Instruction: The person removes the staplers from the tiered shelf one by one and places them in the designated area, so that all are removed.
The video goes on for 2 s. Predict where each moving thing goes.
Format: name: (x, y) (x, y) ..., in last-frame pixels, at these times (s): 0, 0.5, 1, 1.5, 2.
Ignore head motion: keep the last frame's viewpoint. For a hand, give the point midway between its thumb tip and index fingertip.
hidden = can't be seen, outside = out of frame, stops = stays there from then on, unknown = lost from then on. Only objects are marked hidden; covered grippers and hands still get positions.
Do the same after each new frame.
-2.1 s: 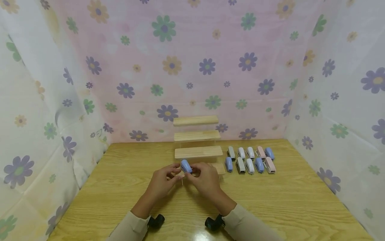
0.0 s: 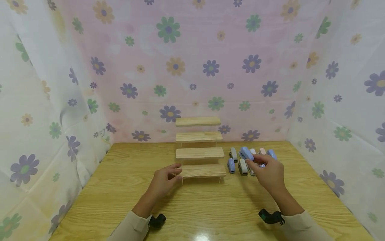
light blue mini stapler: (247, 154) (270, 153) (283, 159) (283, 164) (282, 166)
right hand: (253, 158) (276, 156) (289, 163) (289, 169) (289, 171)

